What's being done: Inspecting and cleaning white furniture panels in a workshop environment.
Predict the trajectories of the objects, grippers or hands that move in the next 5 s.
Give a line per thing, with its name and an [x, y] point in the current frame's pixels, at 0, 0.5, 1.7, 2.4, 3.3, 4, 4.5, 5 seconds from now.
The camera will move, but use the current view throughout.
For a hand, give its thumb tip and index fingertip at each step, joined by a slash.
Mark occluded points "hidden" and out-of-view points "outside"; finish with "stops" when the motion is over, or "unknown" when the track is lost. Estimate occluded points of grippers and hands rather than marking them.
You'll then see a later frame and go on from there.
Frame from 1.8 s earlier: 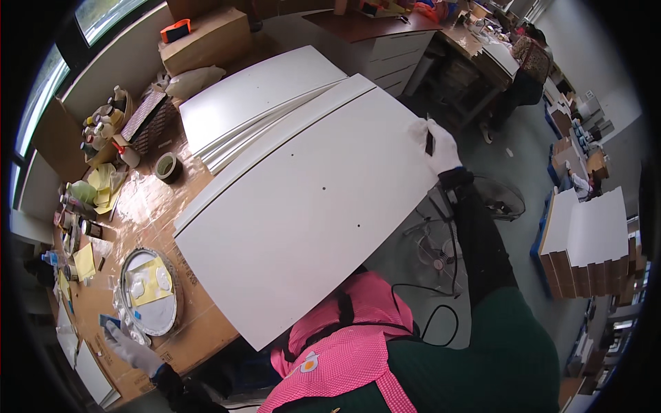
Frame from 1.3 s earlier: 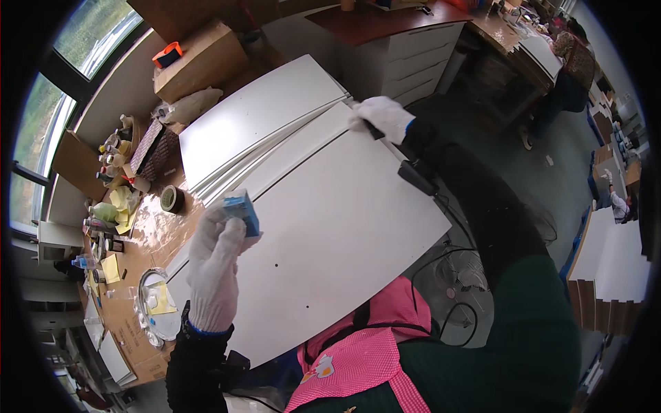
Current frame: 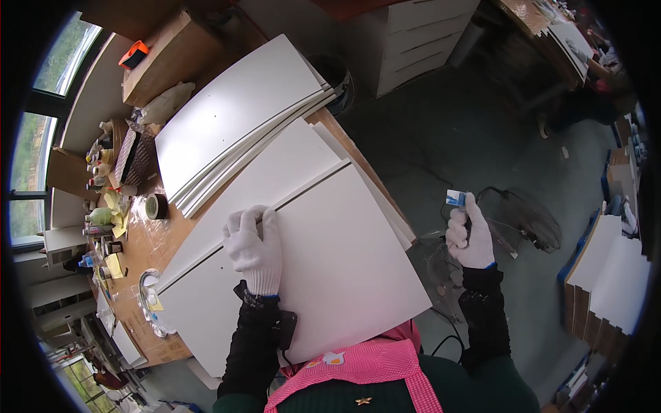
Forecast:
small blue block: [455, 198] [426, 155] [434, 145] [401, 151] [392, 149] [395, 147] [464, 165] [514, 229]
white panel with groove and three holes: [305, 271] [347, 264] [347, 256] [317, 272] [325, 278] [326, 274] [319, 270] [291, 261]
dark metal scraper blade: hidden hidden hidden hidden hidden hidden [468, 192] [502, 258]
left hand: [269, 214]/[264, 213] [279, 214]/[280, 212] [279, 213]/[277, 205] [282, 217]/[281, 208] [284, 218]/[283, 211] [284, 216]/[282, 209] [286, 212]/[277, 199] [398, 376]/[417, 347]
right hand: [475, 195]/[467, 205] [434, 150]/[426, 142] [429, 149]/[430, 136] [399, 157]/[405, 139] [387, 156]/[393, 138] [391, 154]/[399, 138] [478, 157]/[454, 160] [526, 228]/[500, 220]

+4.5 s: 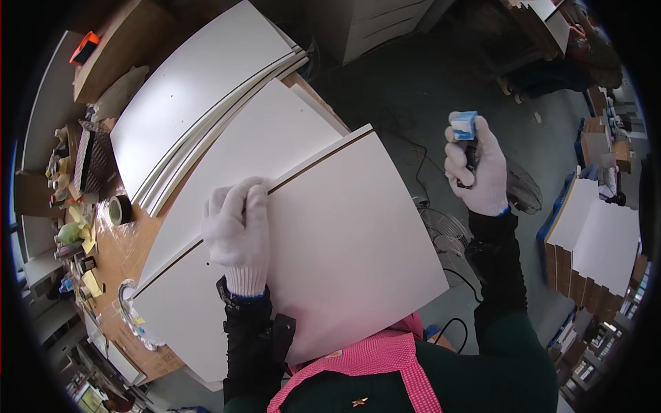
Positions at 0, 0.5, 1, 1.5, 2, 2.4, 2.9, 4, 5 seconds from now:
small blue block: [464, 126] [522, 195] [313, 352] [167, 354] [127, 286] [147, 303] [162, 327] [239, 392] [133, 225]
white panel with groove and three holes: [305, 253] [272, 248] [272, 248] [272, 248] [266, 256] [266, 260] [273, 281] [246, 295] [289, 223]
dark metal scraper blade: [471, 155] [512, 224] hidden hidden hidden [352, 336] [362, 349] [352, 330] hidden
left hand: [264, 195]/[252, 180] [422, 362]/[436, 327] [333, 367]/[319, 316] [167, 343]/[168, 339] [135, 292]/[136, 285] [149, 299]/[144, 295] [166, 319]/[163, 316] [246, 382]/[245, 384] [146, 229]/[143, 221]
right hand: [480, 118]/[454, 121] [534, 192]/[509, 184] [331, 337]/[295, 354] [465, 247]/[473, 227] [456, 281]/[452, 276] [346, 324]/[348, 329] [359, 331]/[355, 338] [337, 338]/[336, 339] [465, 271]/[463, 248]

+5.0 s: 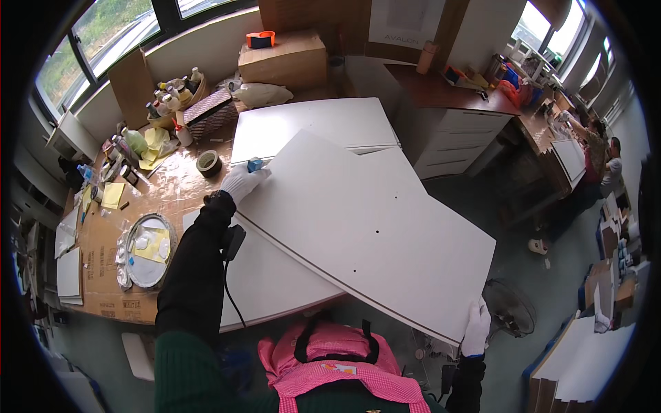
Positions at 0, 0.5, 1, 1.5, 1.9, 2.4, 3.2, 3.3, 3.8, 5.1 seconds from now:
small blue block: [255, 164] [239, 113] [215, 142] [235, 136] [231, 155] [234, 155] [268, 147] [283, 144] [283, 139] [250, 176]
white panel with groove and three holes: [367, 232] [369, 138] [311, 132] [314, 131] [317, 139] [320, 138] stops
plain white panel: [263, 277] [263, 277] [263, 277] [263, 277] [263, 277] [263, 277] [263, 277] [263, 277] [263, 277] [326, 188]
dark metal scraper blade: hidden hidden hidden hidden hidden hidden [344, 109] [363, 114] [422, 133] [421, 161]
left hand: [270, 171]/[259, 171] [251, 118]/[255, 118] [233, 140]/[232, 145] [241, 144]/[237, 146] [242, 157]/[236, 165] [242, 153]/[235, 160] [289, 146]/[287, 156] [296, 144]/[294, 153] [297, 140]/[295, 150] [263, 159]/[273, 168]
right hand: [477, 303]/[476, 292] [519, 159]/[511, 158] [405, 115]/[403, 116] [391, 117]/[394, 119] [392, 121]/[401, 124] [396, 115]/[403, 116] [338, 108]/[333, 98] [394, 96]/[392, 90] [424, 118]/[422, 111] [417, 154]/[415, 150]

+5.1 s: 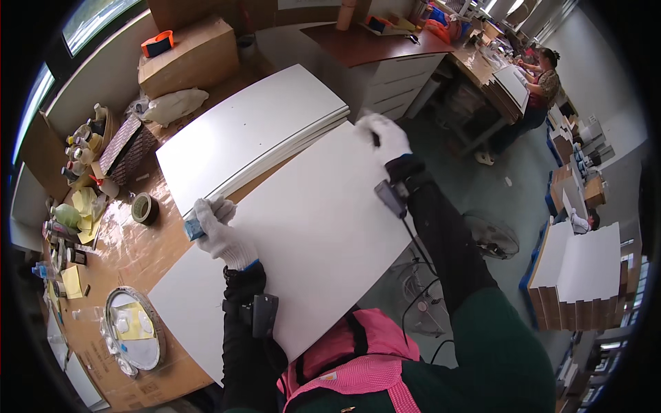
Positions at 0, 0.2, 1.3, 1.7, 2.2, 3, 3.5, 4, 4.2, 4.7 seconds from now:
dark metal scraper blade: [374, 135] [388, 119] hidden hidden [370, 271] [375, 241] [345, 262] [400, 222] [376, 213] [390, 222]
right hand: [367, 129]/[363, 125] [386, 112]/[383, 107] [370, 119]/[372, 116] [378, 127]/[378, 124] [385, 265]/[374, 253] [387, 241]/[380, 227] [358, 254]/[354, 256] [396, 213]/[391, 208] [382, 201]/[372, 206] [392, 203]/[370, 201]

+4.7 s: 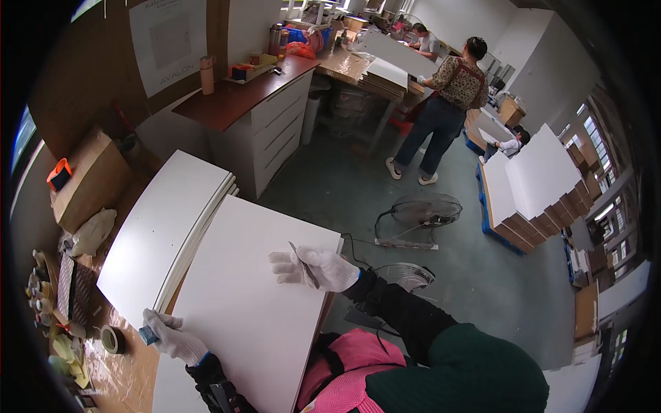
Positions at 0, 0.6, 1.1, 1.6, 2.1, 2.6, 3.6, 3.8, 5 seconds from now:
small blue block: [149, 335] [167, 293] [154, 310] [157, 293] [158, 295] [147, 353] outside outside outside
plain white panel: [248, 305] [248, 292] [244, 299] [239, 309] [241, 286] [239, 338] stops
dark metal scraper blade: [305, 266] [299, 256] [290, 258] [288, 251] [291, 260] [266, 269] hidden hidden [202, 312]
left hand: [144, 315]/[160, 323] [176, 275]/[182, 290] [158, 287]/[173, 305] [170, 276]/[175, 297] [166, 276]/[175, 294] [155, 335]/[161, 330] outside outside outside
right hand: [297, 250]/[278, 257] [295, 239]/[278, 244] [287, 241]/[283, 248] [284, 233]/[282, 238] [287, 241]/[283, 245] [243, 257]/[253, 265] [172, 297]/[175, 291] [157, 378]/[154, 376] [200, 314]/[198, 305]

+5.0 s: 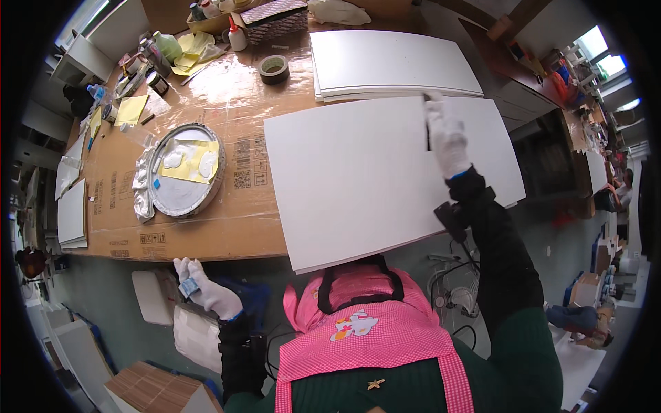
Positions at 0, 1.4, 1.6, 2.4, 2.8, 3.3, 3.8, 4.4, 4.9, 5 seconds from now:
small blue block: [188, 287] [206, 257] [225, 248] [268, 255] [284, 246] [285, 260] [298, 251] [318, 241] stops
plain white panel: [387, 176] [387, 176] [387, 176] [387, 176] [387, 176] [401, 148] [395, 164] stops
dark metal scraper blade: [428, 124] [499, 185] [491, 173] [442, 110] [486, 109] [246, 187] [276, 127] [282, 113] [282, 119] [283, 128]
left hand: [192, 263]/[185, 255] [222, 221]/[223, 202] [242, 224]/[244, 206] [273, 231]/[266, 213] [296, 222]/[291, 210] [298, 235]/[291, 221] [310, 227]/[298, 220] [321, 224]/[312, 217] stops
right hand: [427, 123]/[430, 118] [501, 175]/[496, 168] [565, 199]/[558, 203] [433, 100]/[428, 94] [485, 90]/[484, 102] [229, 157]/[229, 174] [280, 134]/[281, 128] [288, 122]/[287, 117] [287, 126]/[286, 123] [289, 129]/[287, 125]

